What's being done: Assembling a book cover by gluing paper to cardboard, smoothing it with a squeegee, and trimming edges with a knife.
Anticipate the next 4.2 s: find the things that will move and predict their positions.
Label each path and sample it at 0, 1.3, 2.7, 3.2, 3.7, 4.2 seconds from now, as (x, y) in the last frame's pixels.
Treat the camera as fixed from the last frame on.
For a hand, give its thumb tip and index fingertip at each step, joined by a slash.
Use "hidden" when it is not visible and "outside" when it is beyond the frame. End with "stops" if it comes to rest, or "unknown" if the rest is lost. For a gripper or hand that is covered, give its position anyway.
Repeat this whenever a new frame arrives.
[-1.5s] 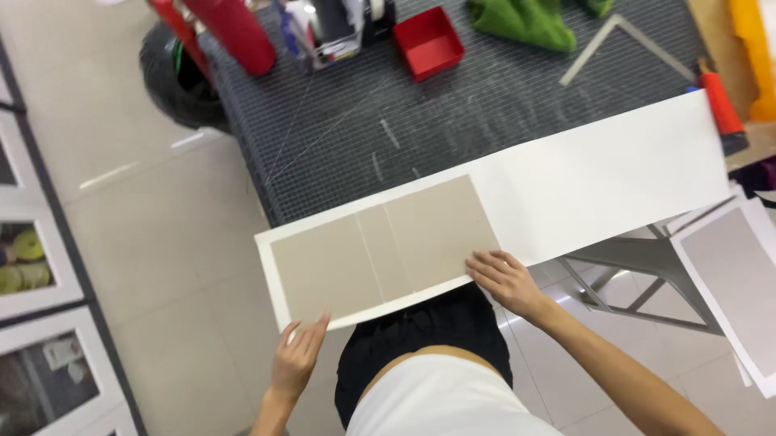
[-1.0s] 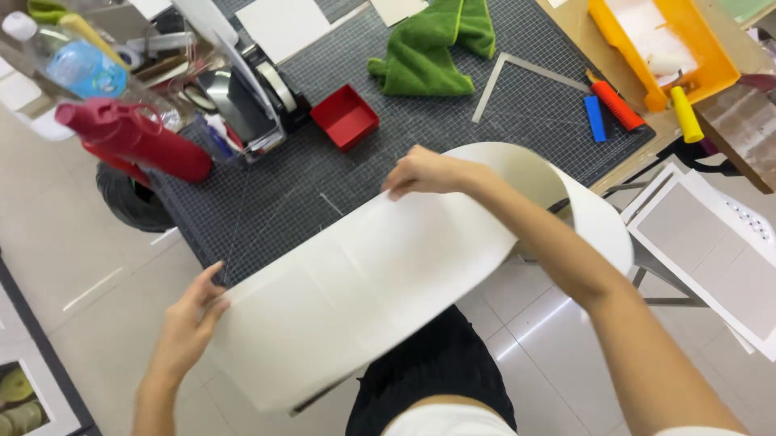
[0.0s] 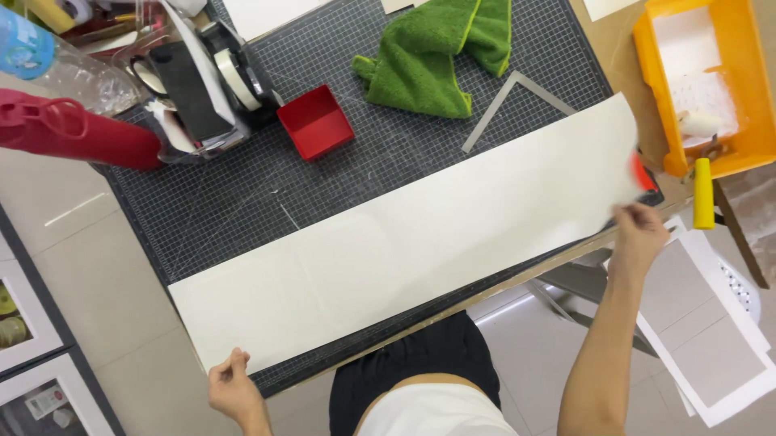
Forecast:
blue squeegee with black felt edge: hidden (243, 336) (175, 339) (235, 346) (263, 351) (272, 351)
left hand: (233, 351)/(236, 359) (319, 382)/(317, 343) (220, 404)/(224, 387) (239, 385)/(224, 361) (250, 316)/(232, 295) (261, 321)/(258, 328)
right hand: (617, 207)/(625, 205) (277, 322)/(268, 301) (212, 323)/(201, 322) (289, 326)/(272, 315) (298, 338)/(282, 335) (294, 346)/(285, 338)

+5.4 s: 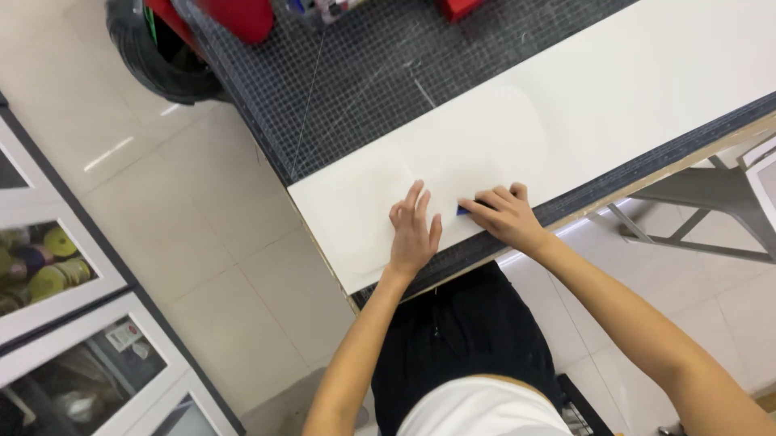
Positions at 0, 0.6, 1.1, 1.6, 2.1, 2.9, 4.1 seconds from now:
blue squeegee with black felt edge: (470, 207) (508, 77) (545, 146) (565, 165) (539, 120) (586, 192) (330, 166)
left hand: (437, 216)/(430, 192) (396, 209)/(371, 183) (398, 209)/(376, 180) (400, 208)/(377, 180) (497, 171)/(484, 133) (499, 170)/(485, 130) (500, 183)/(496, 154)
right hand: (472, 210)/(460, 203) (507, 84)/(517, 55) (554, 168)/(554, 137) (569, 180)/(573, 154) (537, 129)/(537, 106) (581, 200)/(594, 172) (341, 161)/(313, 156)

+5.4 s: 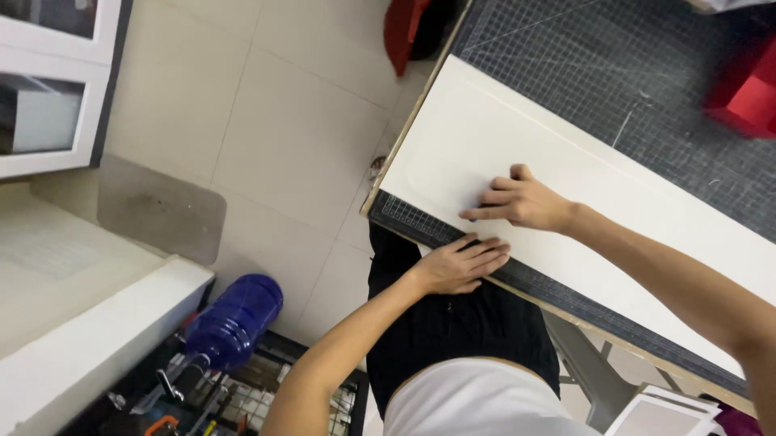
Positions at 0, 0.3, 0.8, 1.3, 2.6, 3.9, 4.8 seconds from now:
blue squeegee with black felt edge: (485, 206) (371, 191) (379, 173) (473, 199) (413, 147) (616, 298) (465, 232)
left hand: (483, 283)/(510, 259) (479, 281)/(508, 258) (487, 288)/(518, 263) (478, 193)/(482, 187) (419, 153)/(408, 119) (531, 205)/(573, 200) (531, 210)/(574, 207)
right hand: (486, 210)/(465, 217) (371, 182)/(355, 189) (380, 170)/(367, 167) (483, 225)/(488, 201) (524, 207)/(541, 172) (607, 290)/(641, 313) (471, 223)/(484, 256)

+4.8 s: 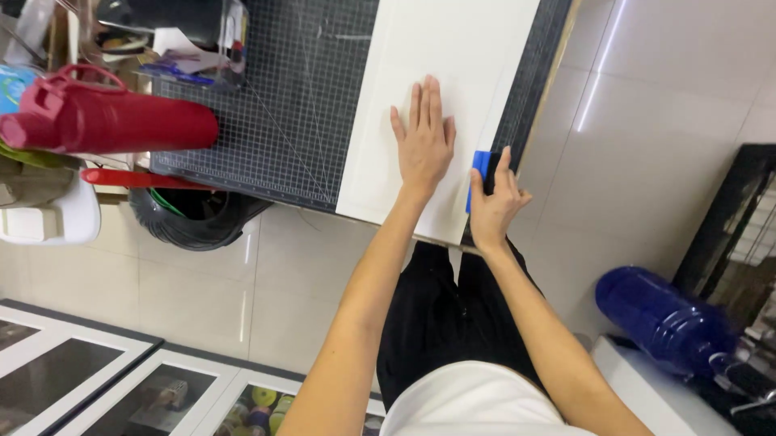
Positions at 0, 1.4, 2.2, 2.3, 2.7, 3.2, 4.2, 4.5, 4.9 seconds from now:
blue squeegee with black felt edge: (484, 177) (484, 103) (436, 111) (421, 108) (374, 94) (471, 112) (380, 114) (428, 89) (478, 95)
left hand: (449, 118)/(435, 82) (312, 242)/(319, 246) (350, 154)/(320, 174) (348, 155)/(320, 174) (347, 156)/(319, 174) (353, 160)/(327, 173) (356, 171)/(333, 178) (355, 168)/(333, 175) (353, 166)/(334, 172)
right hand: (474, 171)/(507, 150) (484, 110)/(476, 74) (438, 115)/(425, 84) (424, 112)/(410, 81) (378, 98)/(360, 65) (477, 124)/(463, 109) (378, 126)/(370, 108) (434, 102)/(425, 85) (480, 109)/(470, 93)

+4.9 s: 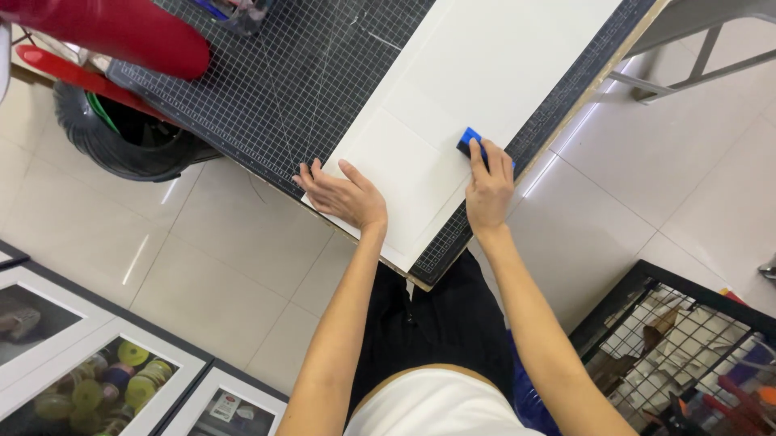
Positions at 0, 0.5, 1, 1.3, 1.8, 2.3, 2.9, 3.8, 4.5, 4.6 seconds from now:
long white paper sheet with glued cardboard panels: (487, 67) (487, 67) (487, 67) (487, 67) (487, 67) (487, 67) (539, 6) (488, 35) stops
blue squeegee with black felt edge: (479, 147) (474, 143) (435, 108) (405, 86) (495, 125) (444, 88) (473, 49) (438, 175) (379, 166) (417, 195)
left hand: (340, 163)/(318, 162) (341, 161)/(319, 158) (343, 160)/(320, 157) (343, 161)/(319, 157) (340, 161)/(318, 158) (341, 157)/(317, 155) (371, 150)/(332, 147) (473, 214)/(469, 196) (467, 220)/(459, 210) (467, 221)/(458, 211)
right hand: (475, 159)/(473, 142) (468, 152)/(467, 135) (428, 118)/(426, 100) (398, 93)/(396, 76) (489, 133)/(503, 107) (437, 98)/(450, 69) (460, 55)/(475, 16) (444, 177)/(424, 180) (395, 164)/(374, 170) (427, 198)/(404, 198)

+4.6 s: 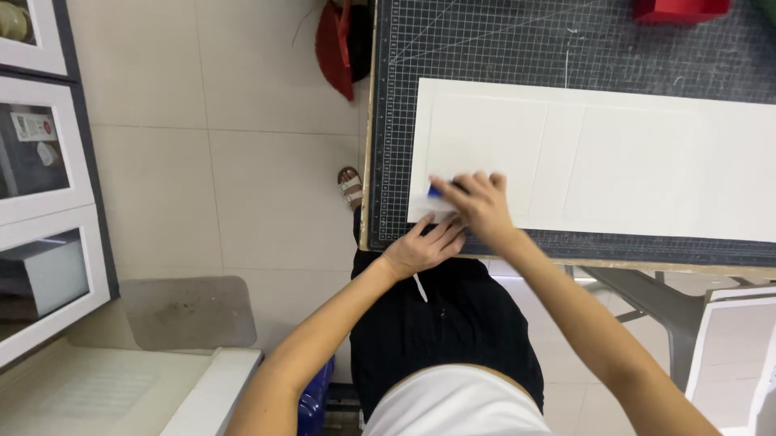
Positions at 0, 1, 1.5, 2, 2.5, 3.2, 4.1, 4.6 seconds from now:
blue squeegee with black felt edge: (444, 190) (442, 138) (511, 150) (472, 139) (462, 174) (462, 176) (494, 192) (541, 195)
left hand: (461, 247)/(463, 234) (423, 129)/(377, 40) stops
right hand: (446, 201)/(435, 181) (435, 138)/(457, 122) (492, 140)/(519, 132) (467, 137)/(485, 124) (458, 169)/(475, 163) (458, 173)/(477, 165) (490, 186)/(501, 188) (534, 183)/(565, 189)

